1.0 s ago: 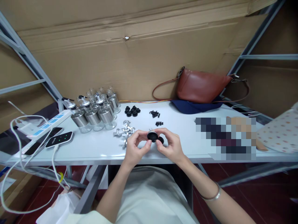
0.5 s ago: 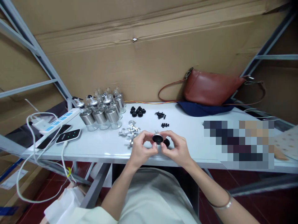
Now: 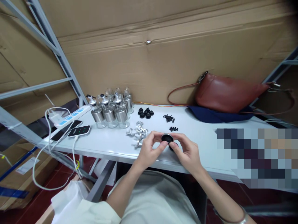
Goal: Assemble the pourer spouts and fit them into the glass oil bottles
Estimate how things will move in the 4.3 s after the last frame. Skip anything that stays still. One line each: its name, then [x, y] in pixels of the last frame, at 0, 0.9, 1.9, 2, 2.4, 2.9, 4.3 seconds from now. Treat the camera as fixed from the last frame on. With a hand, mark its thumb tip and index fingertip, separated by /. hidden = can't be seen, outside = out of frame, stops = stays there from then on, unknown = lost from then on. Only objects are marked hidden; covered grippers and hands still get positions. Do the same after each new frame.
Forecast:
silver and black pourer spout: [167, 138] [166, 136] [159, 135] [159, 135] [161, 135] [160, 134] [168, 141]
small black spout cap: hidden hidden hidden hidden [174, 119] [180, 124] [170, 133]
left hand: [165, 142]/[164, 137] [163, 143]/[168, 136] [161, 141]/[159, 135] [163, 141]/[159, 135] [164, 141]/[164, 133] [162, 139]/[162, 132] [170, 150]/[164, 130]
right hand: [170, 142]/[169, 138] [168, 143]/[168, 136] [176, 135]/[174, 134] [181, 133]/[177, 131] [178, 120]/[176, 120] [181, 123]/[180, 124] [174, 134]/[172, 133]

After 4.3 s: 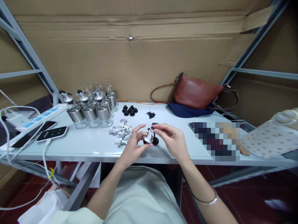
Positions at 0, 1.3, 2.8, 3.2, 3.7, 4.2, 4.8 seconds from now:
small black spout cap: [150, 129] [146, 128] [143, 123] [141, 127] [143, 128] [142, 130] [140, 128]
left hand: [151, 144]/[145, 127] [151, 142]/[145, 127] [145, 141]/[145, 126] [145, 137]/[147, 133] [146, 139]/[148, 130] [146, 140]/[148, 136] [146, 138]/[147, 130]
right hand: [154, 129]/[152, 128] [149, 137]/[146, 125] [148, 140]/[148, 127] [150, 140]/[146, 133] [153, 139]/[148, 130] [149, 142]/[149, 134] [151, 139]/[150, 130]

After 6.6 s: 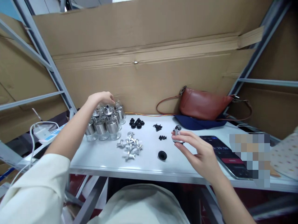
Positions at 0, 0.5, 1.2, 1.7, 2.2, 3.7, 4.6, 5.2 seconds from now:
silver and black pourer spout: [177, 136] [179, 134] [161, 139] [123, 116] [114, 113] [108, 113] hidden hidden
small black spout cap: [178, 128] [180, 127] [159, 134] hidden hidden hidden hidden hidden
steel-sleeved glass bottle: [113, 127] [113, 127] [105, 127] [111, 132] [105, 132] stops
steel-sleeved glass bottle: [101, 128] [101, 128] [101, 128] [101, 128] [101, 128] [89, 133] [92, 135] [92, 135]
left hand: [113, 104]/[113, 104] [113, 109]/[113, 110] [101, 105]/[99, 104] [115, 123]/[112, 118] [98, 96]/[100, 95] [90, 113]/[89, 116] [86, 100]/[85, 95] [88, 115]/[90, 112]
right hand: [177, 144]/[173, 140] [180, 143]/[176, 138] [161, 143]/[160, 146] [117, 129]/[118, 116] [115, 128]/[109, 116] [112, 127]/[109, 118] [112, 122]/[110, 119] [114, 121]/[112, 120]

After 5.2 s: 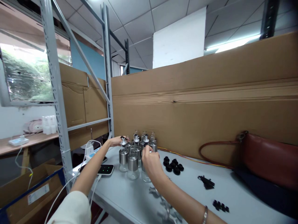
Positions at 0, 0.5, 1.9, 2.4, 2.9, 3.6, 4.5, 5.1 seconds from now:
silver and black pourer spout: hidden hidden [148, 147] [158, 144] [156, 138] [165, 125] [160, 127] [155, 137]
steel-sleeved glass bottle: [153, 146] [153, 146] [153, 146] [153, 146] [155, 151] [159, 142] [155, 148] [151, 157]
steel-sleeved glass bottle: hidden hidden hidden hidden [144, 140] [129, 122] [122, 147] [123, 151]
glass bottle with spout: [123, 147] [123, 147] [130, 144] hidden hidden [131, 144] stops
left hand: [127, 143]/[129, 140] [116, 140]/[116, 139] [134, 138]/[133, 130] [146, 136]/[145, 134] [145, 137]/[144, 135] [126, 114]/[129, 110] [121, 139]/[124, 137] [124, 142]/[127, 139]
right hand: [152, 158]/[149, 155] [150, 158]/[147, 152] [145, 162]/[144, 148] [154, 144]/[153, 144] [153, 141]/[152, 139] [158, 130]/[158, 129] [153, 134]/[155, 133] [150, 143]/[151, 142]

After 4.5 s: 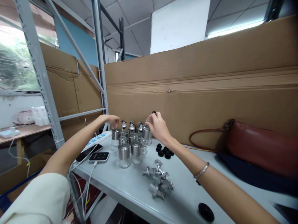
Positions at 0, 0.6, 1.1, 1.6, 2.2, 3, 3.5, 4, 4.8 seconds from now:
silver and black pourer spout: [153, 116] [149, 125] [144, 130] [145, 130] [147, 132] stops
steel-sleeved glass bottle: [147, 135] [144, 143] stops
steel-sleeved glass bottle: [116, 136] [117, 139] [120, 139] [121, 139] [121, 142] stops
steel-sleeved glass bottle: hidden hidden hidden hidden hidden hidden hidden [130, 128] [124, 113]
left hand: [116, 128]/[119, 126] [119, 131]/[122, 128] [117, 133]/[122, 132] [119, 131]/[123, 130] [125, 129]/[130, 126] [134, 125]/[134, 123] [134, 124]/[134, 122] [134, 120]/[133, 119] [121, 100]/[121, 100]
right hand: [147, 123]/[148, 121] [143, 131]/[144, 130] [140, 137]/[141, 132] [141, 138]/[141, 132] [142, 138]/[143, 131] stops

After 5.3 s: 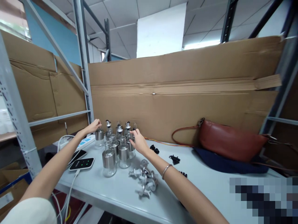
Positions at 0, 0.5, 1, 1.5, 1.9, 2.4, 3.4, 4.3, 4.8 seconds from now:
silver and black pourer spout: [134, 133] [133, 133] [134, 134] [138, 134] [139, 134] [136, 136] hidden [130, 144] [130, 142]
steel-sleeved glass bottle: [109, 161] [109, 161] [109, 161] [109, 161] [109, 161] [109, 161] [109, 161] [109, 161] [101, 152]
steel-sleeved glass bottle: [100, 137] [101, 140] [101, 140] [101, 140] [101, 140] [103, 140] [110, 139] stops
left hand: [102, 124]/[100, 125] [111, 125]/[110, 122] [119, 132]/[122, 128] [121, 129]/[126, 126] [117, 123]/[113, 111] [114, 130]/[111, 129] [120, 125]/[115, 130] [116, 146]/[119, 133] [104, 146]/[110, 135]
right hand: [131, 139]/[129, 133] [129, 139]/[129, 133] [130, 135]/[130, 130] [136, 134]/[135, 130] [136, 135]/[136, 130] [133, 136]/[133, 132] [130, 141]/[132, 139] [121, 151]/[124, 142] [124, 149]/[125, 142]

